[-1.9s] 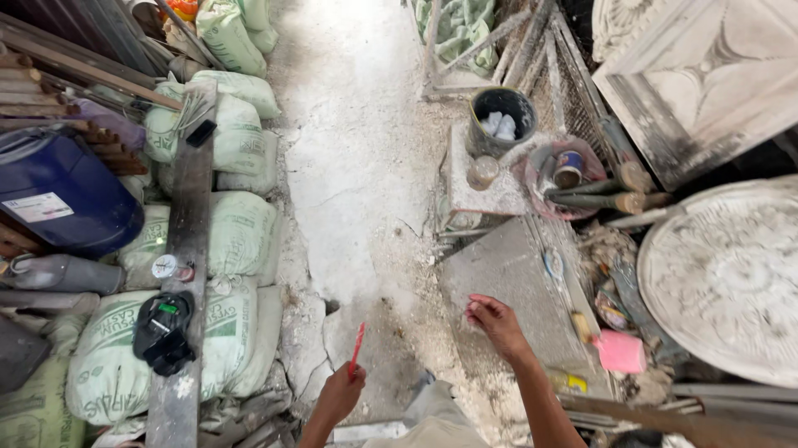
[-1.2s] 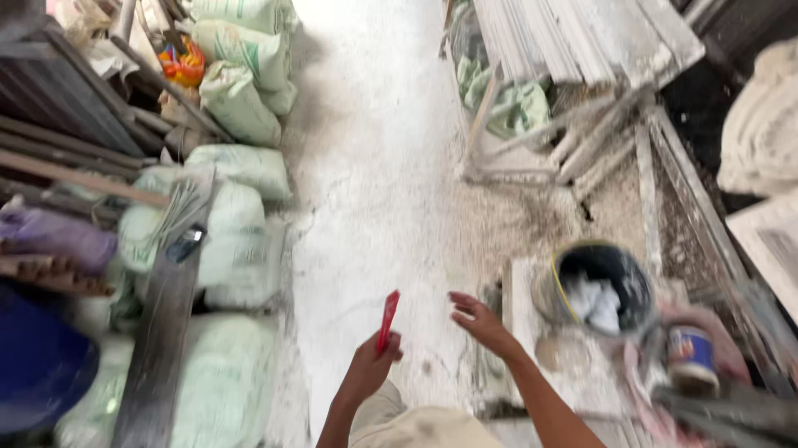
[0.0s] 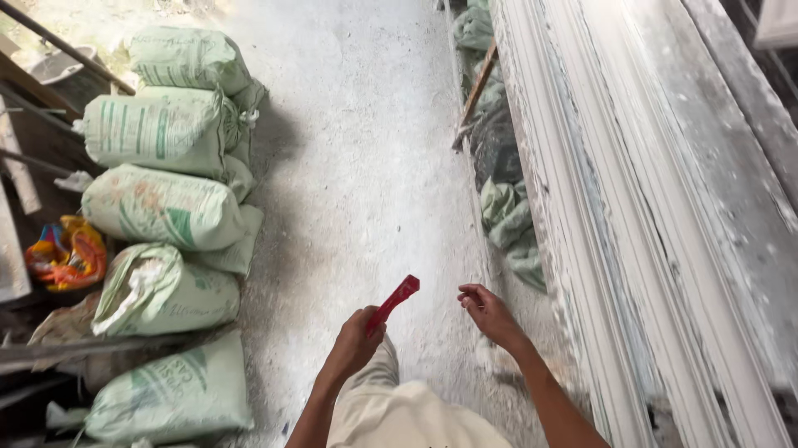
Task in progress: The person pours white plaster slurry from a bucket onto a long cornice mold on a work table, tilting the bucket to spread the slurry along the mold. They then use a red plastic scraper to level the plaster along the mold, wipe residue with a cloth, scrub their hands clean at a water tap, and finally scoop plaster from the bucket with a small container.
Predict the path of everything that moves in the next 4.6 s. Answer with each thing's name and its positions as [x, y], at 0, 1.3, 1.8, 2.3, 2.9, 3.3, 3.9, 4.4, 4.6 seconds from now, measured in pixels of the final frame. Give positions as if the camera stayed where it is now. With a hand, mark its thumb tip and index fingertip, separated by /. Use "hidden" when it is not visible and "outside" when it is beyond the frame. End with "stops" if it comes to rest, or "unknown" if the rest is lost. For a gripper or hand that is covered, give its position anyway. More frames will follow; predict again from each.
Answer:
red plastic scraper: [393, 304] outside outside outside outside outside stops
left hand: [381, 325]/[380, 314] [401, 17]/[401, 25] outside outside outside outside outside outside outside
right hand: [462, 296]/[457, 285] [419, 36]/[417, 43] outside outside outside outside outside outside outside

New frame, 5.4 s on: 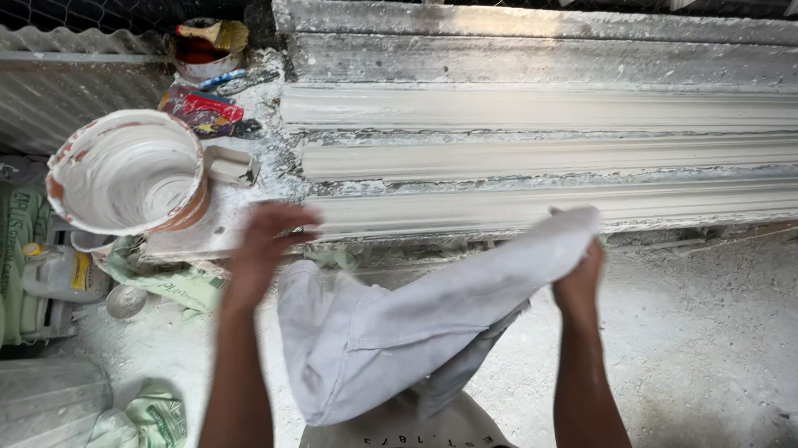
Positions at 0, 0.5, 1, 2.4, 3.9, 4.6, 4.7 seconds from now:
white cloth: [405, 330] [389, 353] [367, 342] [356, 355] [360, 290] [319, 271] [323, 255]
left hand: [251, 212]/[285, 219] [411, 362]/[437, 331] [374, 305]/[394, 282] [360, 322]/[385, 305] [365, 242]/[389, 220] [388, 204]/[413, 185] [373, 206]/[397, 187]
right hand: [556, 236]/[554, 221] [409, 234]/[403, 214] [402, 323]/[401, 312] [340, 334]/[328, 325] [406, 290]/[380, 280] [354, 278]/[343, 259] [364, 266]/[354, 249]

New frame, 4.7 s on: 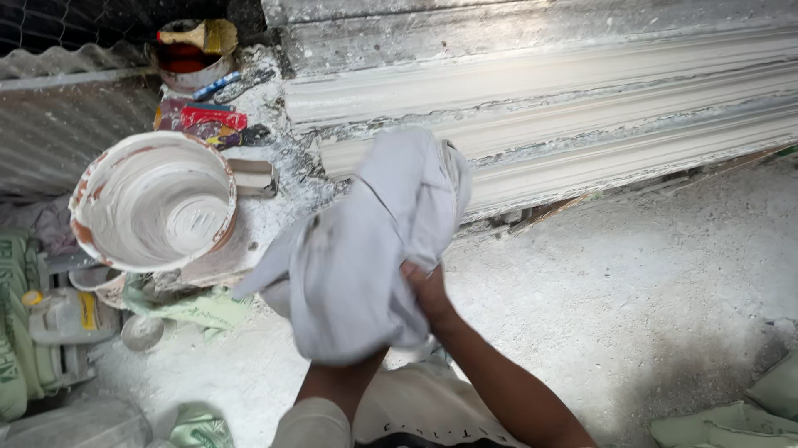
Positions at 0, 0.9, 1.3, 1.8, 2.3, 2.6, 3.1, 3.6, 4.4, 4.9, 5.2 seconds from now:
white cloth: [368, 255] [440, 217] [402, 145] outside outside outside outside hidden hidden hidden hidden
plaster-coated orange bucket: [155, 202] [155, 202] [155, 202] [155, 202] [155, 202] [155, 202] [155, 202] [202, 211] [219, 233] [180, 206] [178, 203]
small rectangular scoop container: [253, 178] [253, 178] [253, 178] [253, 178] [253, 178] [253, 178] [253, 178] [253, 178] [271, 172] [267, 178] [250, 168]
left hand: [428, 200]/[444, 177] [401, 299]/[395, 261] [396, 116]/[391, 107] outside outside [411, 47]/[409, 28] [312, 185]/[310, 178] [128, 266]/[112, 254] [132, 241]/[139, 252] [108, 243]/[118, 258] [109, 245]/[124, 259]
right hand: [412, 260]/[393, 244] [444, 219]/[428, 199] [513, 139]/[471, 104] [429, 146]/[414, 139] [408, 161]/[398, 161] [421, 174]/[410, 172] [401, 210]/[393, 214] [335, 196]/[328, 190] [330, 210]/[327, 207] [326, 214]/[320, 207] [317, 188]/[319, 185]

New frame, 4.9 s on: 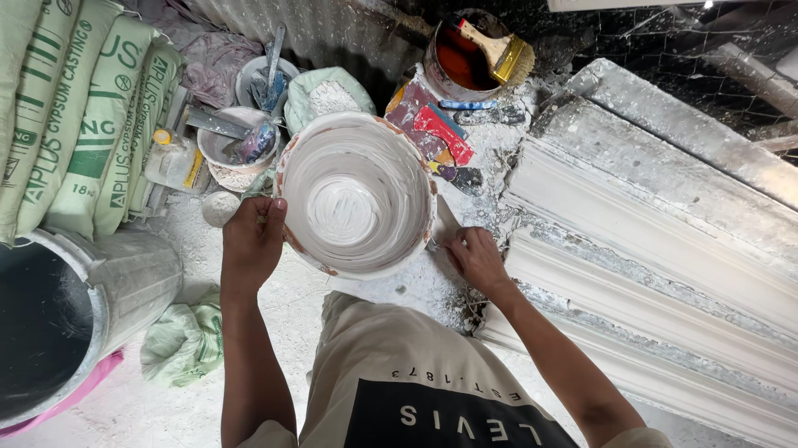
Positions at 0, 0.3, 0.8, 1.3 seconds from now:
plaster-coated orange bucket: [354, 195] [353, 191] [367, 191] [372, 196]
small rectangular scoop container: [445, 227] [449, 232] [418, 196] [343, 198]
left hand: [283, 202]/[278, 211] [282, 203]/[281, 212] [305, 204]/[298, 211] [309, 216]/[303, 225]
right hand: [450, 253]/[450, 244] [467, 241]/[468, 236] [461, 215]/[460, 206] [364, 210]/[367, 205]

